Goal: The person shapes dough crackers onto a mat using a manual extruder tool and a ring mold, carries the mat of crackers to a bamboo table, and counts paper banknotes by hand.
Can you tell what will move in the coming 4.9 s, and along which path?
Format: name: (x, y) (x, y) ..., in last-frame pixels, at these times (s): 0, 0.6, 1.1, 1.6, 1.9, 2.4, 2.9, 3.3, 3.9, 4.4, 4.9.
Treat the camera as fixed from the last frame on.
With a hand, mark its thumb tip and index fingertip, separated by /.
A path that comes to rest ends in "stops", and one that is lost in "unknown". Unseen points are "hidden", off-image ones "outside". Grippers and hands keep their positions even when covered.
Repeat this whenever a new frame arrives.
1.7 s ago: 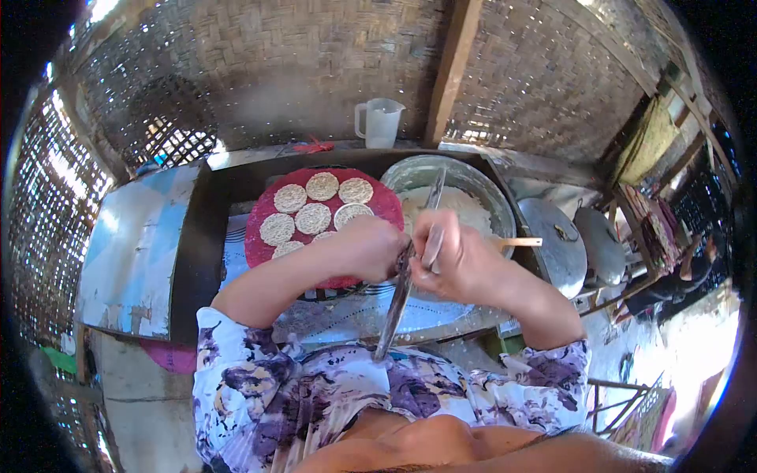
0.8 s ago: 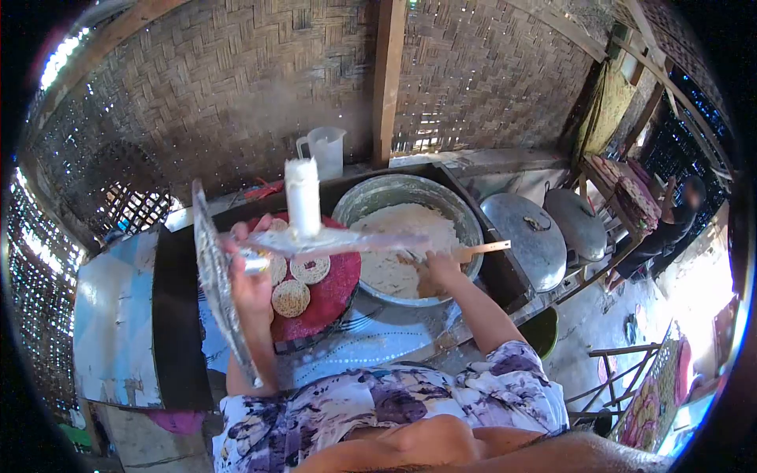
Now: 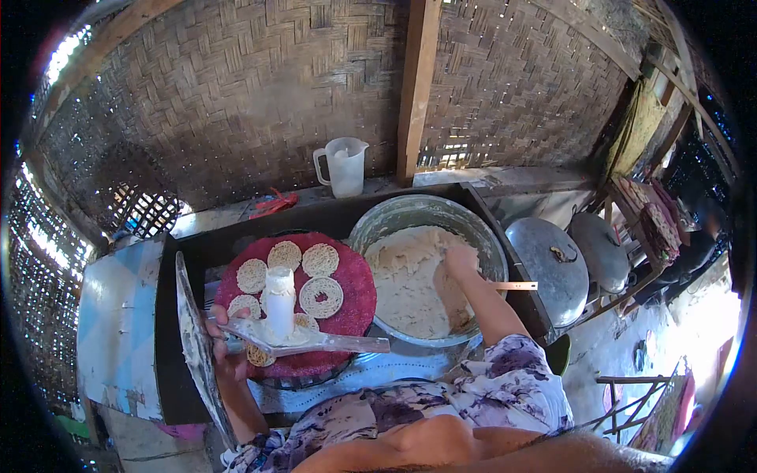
extruder barrel with handles: (199, 349) (288, 340) (363, 342) (340, 329) (364, 337) (341, 330) (342, 331) (370, 338) (356, 331) (367, 331) (388, 309)
wooden extruder plunger: (282, 339) (340, 357) (353, 355) (363, 353) (354, 377) (364, 352) (363, 360) (354, 378) (349, 371) (351, 375) (382, 351)
metal spatula with dark handle: (447, 280) (463, 266) (453, 327) (459, 360) (443, 359) (442, 347) (445, 334) (408, 345) (437, 345) (425, 346) (400, 305)
left hand: (226, 342)/(215, 328) (323, 343)/(312, 311) (373, 348)/(368, 319) (348, 322)/(350, 299) (369, 339)/(362, 310) (351, 315)/(354, 301) (343, 305)/(358, 299) (375, 336)/(368, 310) (363, 328)/(360, 310) (372, 332)/(368, 311) (366, 285)/(379, 273)
right hand: (450, 258)/(451, 257) (485, 284)/(479, 272) (454, 349)/(450, 327) (465, 376)/(472, 365) (440, 374)/(451, 363) (452, 355)/(458, 343) (449, 349)/(461, 332) (415, 361)/(429, 350) (460, 354)/(462, 348) (407, 364)/(401, 363) (418, 333)/(421, 324)

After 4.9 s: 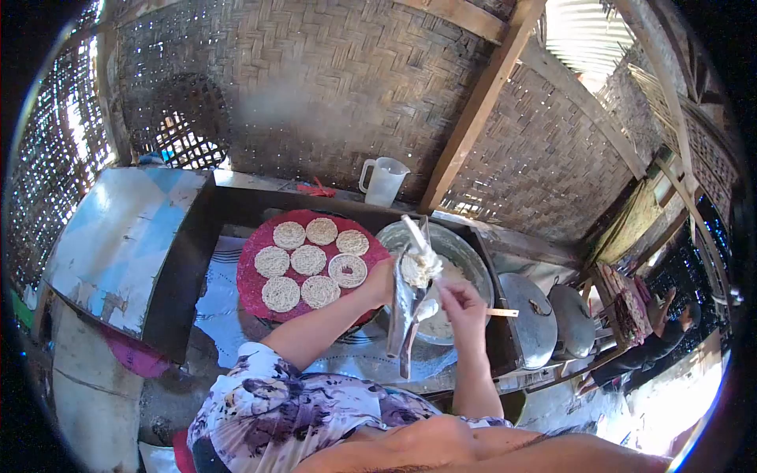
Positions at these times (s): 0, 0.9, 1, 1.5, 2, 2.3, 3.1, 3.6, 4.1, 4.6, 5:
extruder barrel with handles: (412, 287) (404, 285) (401, 284) (387, 276) (335, 226) (334, 268) (334, 269) (341, 253) (360, 243) (358, 252) (348, 252)
wooden extruder plunger: (396, 322) (415, 310) (411, 310) (389, 319) (386, 289) (425, 290) (360, 255) (397, 228) (384, 225) (375, 232) (360, 235)
metal spatula with dark handle: (435, 272) (447, 278) (439, 284) (447, 289) hidden hidden hidden hidden (427, 313) stops
left hand: (402, 262)/(412, 258) (406, 280)/(406, 271) (403, 279)/(403, 272) (392, 262)/(405, 266) (362, 251)/(361, 237) (363, 272)/(369, 228) (354, 289)/(359, 262) (311, 193)/(346, 148) (314, 170)/(336, 177) (309, 182)/(326, 191) (297, 180)/(312, 192)
right hand: (445, 294)/(447, 290) (448, 289)/(458, 287) (443, 297)/(453, 295) (448, 298)/(457, 297) (441, 312)/(423, 294) (463, 289)/(406, 282) (351, 311)/(359, 256) (430, 269)/(378, 282) (413, 247)/(394, 266) (403, 255)/(399, 275) (385, 261)/(382, 275)

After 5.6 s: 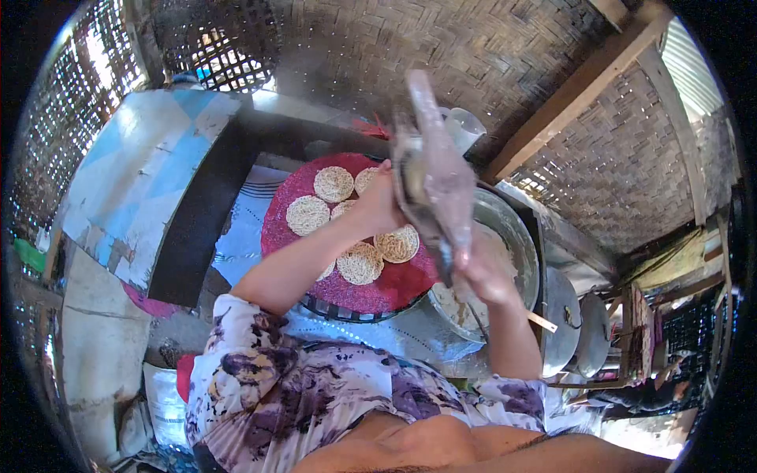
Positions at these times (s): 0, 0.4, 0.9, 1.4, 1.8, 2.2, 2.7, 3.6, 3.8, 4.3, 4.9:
extruder barrel with handles: (412, 189) (274, 243) (221, 253) (234, 260) (231, 260) (229, 260) (236, 259) (238, 271) (238, 275) (241, 289) (246, 287)
wooden extruder plunger: (447, 177) (234, 233) (184, 257) (190, 255) (190, 256) (187, 256) (192, 258) (194, 268) (194, 272) (196, 287) (208, 291)
white ring mold: (396, 241) (396, 241) (399, 238) (419, 254) (406, 241) (409, 243) (407, 282) (350, 296) (350, 296) (350, 296) (333, 294)
left hand: (417, 212)/(422, 178) (277, 223)/(268, 204) (242, 239)/(236, 223) (247, 250)/(243, 233) (246, 248)/(243, 231) (245, 250)/(243, 232) (249, 255)/(249, 238) (245, 280)/(248, 265) (242, 292)/(244, 276) (246, 291)/(252, 275) (251, 276)/(262, 264)
right hand: (466, 256)/(450, 219) (423, 235)/(427, 236) (425, 234)/(432, 238) (441, 257)/(447, 260) (429, 240)/(434, 242) (432, 244)/(438, 247) (431, 284)/(436, 286) (433, 275)/(431, 271) (408, 303)/(401, 299) (391, 325)/(393, 315) (354, 322)/(354, 314)

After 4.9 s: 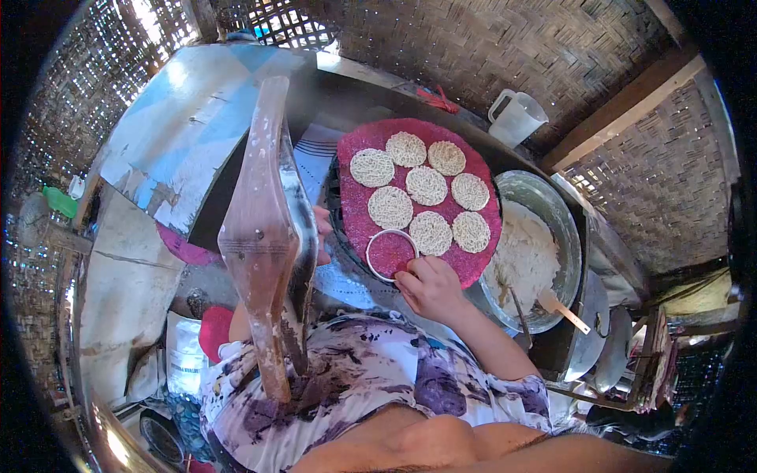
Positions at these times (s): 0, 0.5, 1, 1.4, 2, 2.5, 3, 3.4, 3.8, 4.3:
extruder barrel with handles: (303, 236) (363, 227) (344, 289) (365, 279) (351, 260) (338, 262) (439, 256) (460, 356) (438, 329) (459, 329)
wooden extruder plunger: (260, 236) (422, 221) (413, 269) (409, 258) (387, 240) (376, 249) (473, 267) (471, 345) (450, 336) (471, 329)
white ring mold: (392, 255) (373, 268) (373, 268) (373, 268) (373, 268) (373, 268) (373, 268) (394, 261) (388, 252) (309, 234)
left hand: (311, 225)/(323, 214) (395, 229)/(392, 193) (330, 109)/(415, 116) (321, 146)/(369, 133) (324, 128)/(368, 122) (308, 135)/(353, 137) (363, 183)/(388, 152) (399, 292)/(376, 228) (394, 276)/(360, 217) (323, 231)/(288, 213)
right hand: (406, 288)/(407, 280) (459, 273)/(404, 274) (488, 271)/(442, 286) (472, 257)/(448, 287) (457, 251)/(457, 274) (437, 272)/(440, 288) (477, 330)/(488, 302) (461, 368)/(477, 359) (448, 362)/(464, 359) (462, 321)/(480, 305)

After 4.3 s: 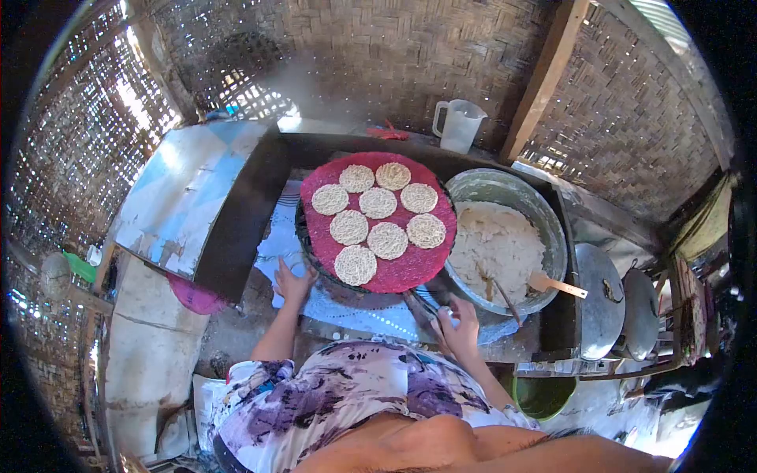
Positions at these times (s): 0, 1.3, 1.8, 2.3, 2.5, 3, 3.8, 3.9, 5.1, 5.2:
extruder barrel with handles: (420, 312) hidden hidden hidden hidden hidden (435, 331) stops
pink mesh mat with dough crackers: (377, 219) (311, 179) (183, 164) (177, 157) stops
left hand: (306, 264)/(274, 254) (264, 140)/(276, 130) (150, 163)/(154, 160) (142, 167)/(144, 164) (142, 169)/(140, 166) (146, 139)/(139, 122) unknown
right hand: (439, 314)/(454, 296) (364, 196)/(373, 175) (214, 141)/(214, 134) (211, 139)/(212, 132) (209, 145)/(211, 138) (209, 160)/(213, 161) (381, 434)/(381, 425) (396, 445)/(394, 438) (412, 464)/(421, 455) (412, 464)/(423, 454)

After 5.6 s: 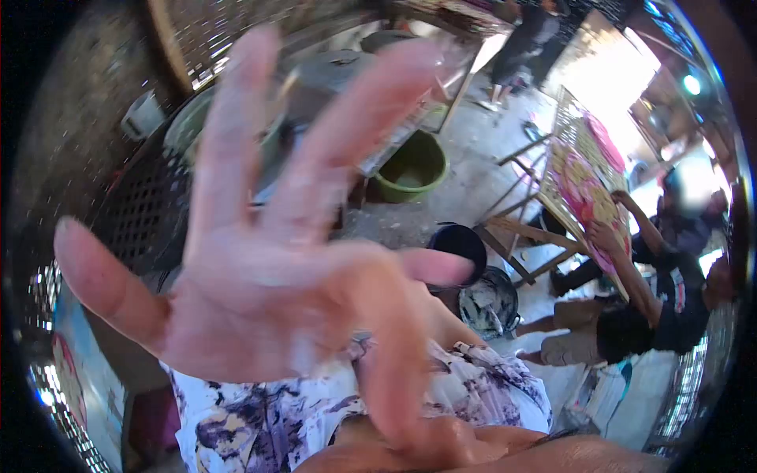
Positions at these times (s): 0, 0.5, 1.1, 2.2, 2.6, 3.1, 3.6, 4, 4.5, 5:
bunch of paper banknotes: hidden hidden hidden hidden hidden hidden (558, 116) (400, 143) (271, 278) (205, 289)
left hand: (83, 272)/(307, 72) (273, 301)/(261, 228) (283, 243)/(284, 218) (402, 183)/(394, 186) (375, 184)/(366, 186) (377, 177)/(368, 179) (428, 151)/(424, 153) (412, 133)/(401, 137) (273, 274)/(262, 272) (201, 291)/(201, 283)
right hand: (383, 283)/(375, 269) (394, 283)/(392, 270) (455, 167)/(452, 161) (597, 160)/(598, 157) (597, 169)/(598, 167) (597, 169)/(597, 170) (547, 102)/(544, 102) (394, 129)/(386, 131) (259, 244)/(250, 255) (211, 254)/(200, 254)

